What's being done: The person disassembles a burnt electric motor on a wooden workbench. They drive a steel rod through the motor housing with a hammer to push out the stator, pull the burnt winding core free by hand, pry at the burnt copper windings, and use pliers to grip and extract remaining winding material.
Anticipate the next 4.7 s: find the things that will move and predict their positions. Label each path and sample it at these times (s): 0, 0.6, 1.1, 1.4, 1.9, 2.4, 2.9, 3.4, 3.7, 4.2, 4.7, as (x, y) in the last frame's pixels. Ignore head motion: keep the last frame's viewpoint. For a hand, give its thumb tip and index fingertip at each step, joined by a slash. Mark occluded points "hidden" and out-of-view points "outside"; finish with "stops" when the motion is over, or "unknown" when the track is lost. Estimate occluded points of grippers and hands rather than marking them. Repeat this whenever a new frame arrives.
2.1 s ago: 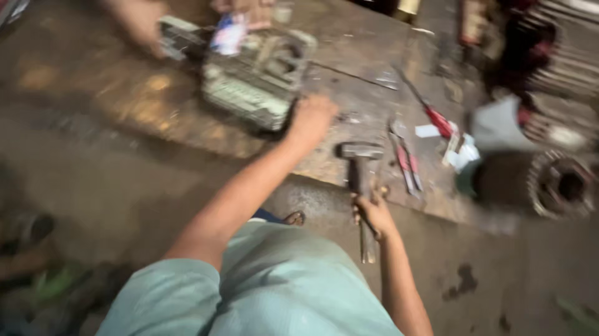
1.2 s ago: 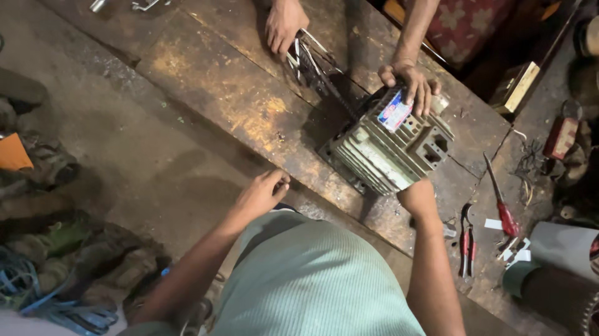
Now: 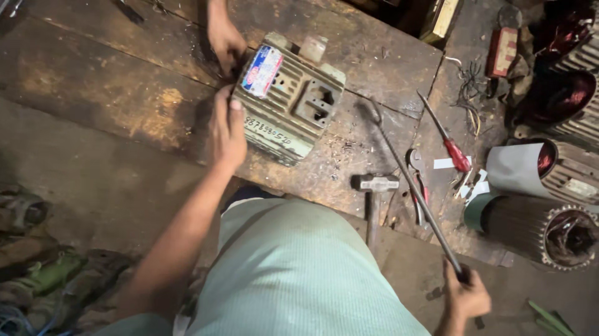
finned green motor housing: (285, 101) (270, 92) (276, 92) (297, 122) (325, 142) (328, 147) (328, 161) (331, 163) (330, 163) stops
forked steel rod: (423, 205) (386, 126) (376, 119) (378, 148) stops
left hand: (235, 101)/(227, 86) (208, 65)/(202, 66) (247, 45)/(234, 36) (322, 134)/(287, 111) (342, 191)/(328, 170) (336, 202)/(333, 168) (315, 163)/(313, 135) (312, 163)/(318, 135) (312, 162)/(321, 131) (307, 167)/(313, 136) (306, 167)/(313, 135)
right hand: (448, 261)/(459, 265) (411, 192)/(422, 196) (392, 181)/(405, 169) (353, 156)/(365, 115) (352, 183)/(376, 152) (358, 195)/(381, 171) (328, 205)/(358, 197) (332, 206)/(362, 201) (331, 207)/(361, 202) (328, 209)/(364, 204) (332, 209)/(357, 202)

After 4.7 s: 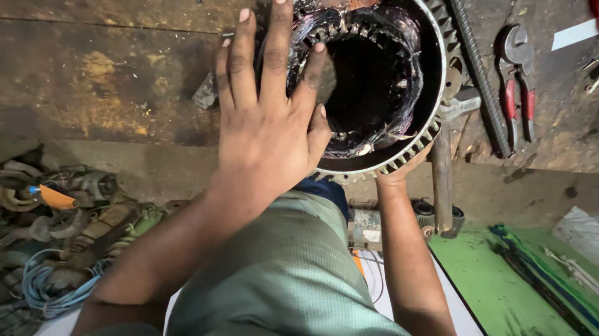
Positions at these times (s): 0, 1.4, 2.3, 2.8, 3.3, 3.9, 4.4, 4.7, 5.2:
finned green motor housing: (358, 86) (363, 84) (370, 84) (363, 79) (357, 77) (342, 56) (335, 46) (343, 54) (356, 62)
left hand: (320, 113)/(318, 48) (325, 109)/(334, 32) (326, 117)/(345, 37) (340, 117)/(358, 34) (349, 114)/(369, 37) (338, 111)/(342, 69) (361, 152)/(331, 114) (367, 153)/(339, 118) (371, 161)/(344, 122)
right hand: (379, 134)/(414, 118) (373, 138)/(412, 119) (384, 138)/(404, 125) (372, 136)/(405, 116) (360, 144)/(427, 117) (356, 128)/(393, 100) (362, 125)/(394, 93) (362, 131)/(395, 97) (370, 138)/(381, 111)

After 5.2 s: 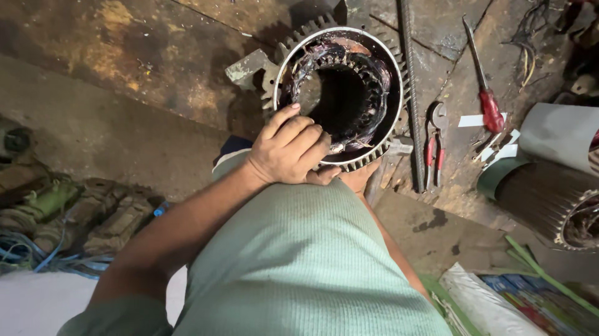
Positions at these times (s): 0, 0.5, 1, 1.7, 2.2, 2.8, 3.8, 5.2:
finned green motor housing: (339, 95) (341, 90) (337, 87) (326, 81) (329, 90) (335, 104) (345, 103) (331, 79)
left hand: (338, 167)/(325, 134) (337, 162)/(325, 134) (337, 160)/(324, 130) (322, 154)/(309, 127) (289, 136)/(274, 102) (315, 158)/(310, 129) (315, 158)/(314, 131) (306, 139)/(304, 111)
right hand: (329, 159)/(344, 140) (336, 157)/(348, 139) (333, 149)/(353, 133) (327, 148)/(357, 129) (327, 150)/(347, 134) (325, 158)/(353, 141) (330, 152)/(364, 139) (328, 147)/(361, 127)

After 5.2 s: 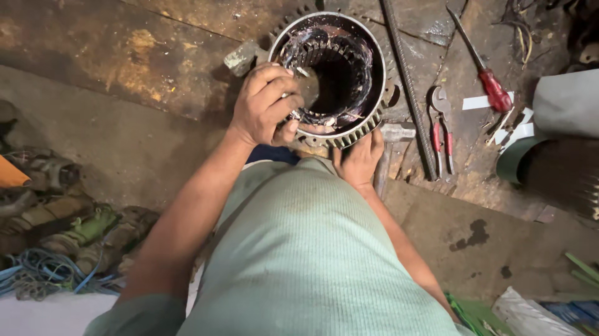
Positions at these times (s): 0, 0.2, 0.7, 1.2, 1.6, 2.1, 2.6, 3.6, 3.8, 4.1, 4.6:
finned green motor housing: (326, 77) (326, 72) (327, 77) (327, 72) (329, 74) (333, 77) (339, 81) stops
red-handled screwdriver: (482, 69) (482, 69) (482, 69) (478, 64) (478, 122) (389, 214) (365, 195) (351, 220) (354, 218) (331, 168) (335, 69)
left hand: (300, 122)/(298, 100) (299, 120)/(297, 96) (301, 118)/(300, 97) (305, 111)/(305, 100) (313, 123)/(315, 109) (317, 150)/(313, 110) (326, 155)/(323, 116) (330, 160)/(327, 116) (330, 159)/(327, 113) (331, 160)/(329, 113) (328, 155)/(333, 98)
right hand: (336, 149)/(364, 125) (337, 144)/(361, 121) (387, 140)/(400, 122) (493, 82)/(499, 70) (483, 147)/(478, 133) (406, 252)/(418, 226) (388, 254)/(402, 198) (358, 267)/(382, 237) (360, 262)/(381, 236) (348, 212)/(364, 186) (320, 73)/(363, 70)

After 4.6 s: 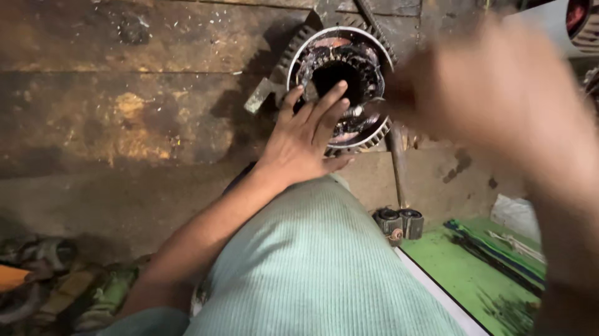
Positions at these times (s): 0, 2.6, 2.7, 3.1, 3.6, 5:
finned green motor housing: (339, 88) outside outside (257, 40) (238, 79) hidden
forked steel rod: (370, 21) (370, 21) (370, 21) (370, 21) (370, 21) (361, 31)
red-handled screwdriver: (386, 103) (457, 19) stops
right hand: (357, 102)/(395, 87) (268, 44)/(259, 17) (272, 75)/(263, 52) (273, 137)/(246, 118) (311, 153)/(297, 124) (380, 75)/(394, 67)

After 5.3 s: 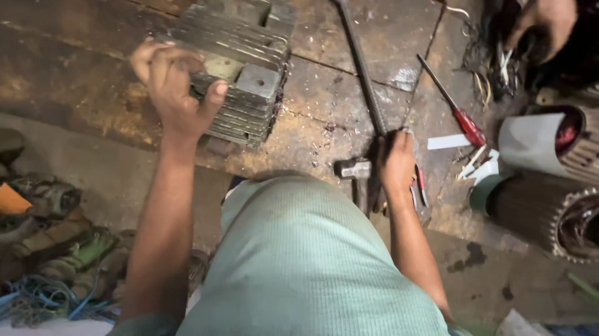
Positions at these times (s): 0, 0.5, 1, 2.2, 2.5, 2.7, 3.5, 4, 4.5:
finned green motor housing: (234, 75) (237, 67) (229, 66) (262, 85) (240, 70) stops
wooden-handled hammer: (361, 190) (361, 190) (361, 190) (361, 190) (361, 190) (361, 190) (369, 185) (387, 237) outside
forked steel rod: (369, 98) (384, 147) (379, 165) (363, 120) (351, 120) (352, 120) (363, 120) (363, 111) (354, 113)
left hand: (228, 80)/(201, 62) (224, 65)/(200, 52) (124, 37)/(123, 17) (199, 70)/(207, 72) (149, 65)/(152, 61) (272, 131)/(274, 119) (363, 122)/(385, 113) (374, 119)/(370, 105) (368, 114)/(355, 110)
right hand: (382, 138)/(393, 136) (409, 194)/(417, 200) (405, 202)/(412, 200) (366, 133)/(380, 121) (351, 130)/(363, 118) (351, 130)/(360, 119) (360, 192)/(379, 193) (378, 239)/(381, 230) outside

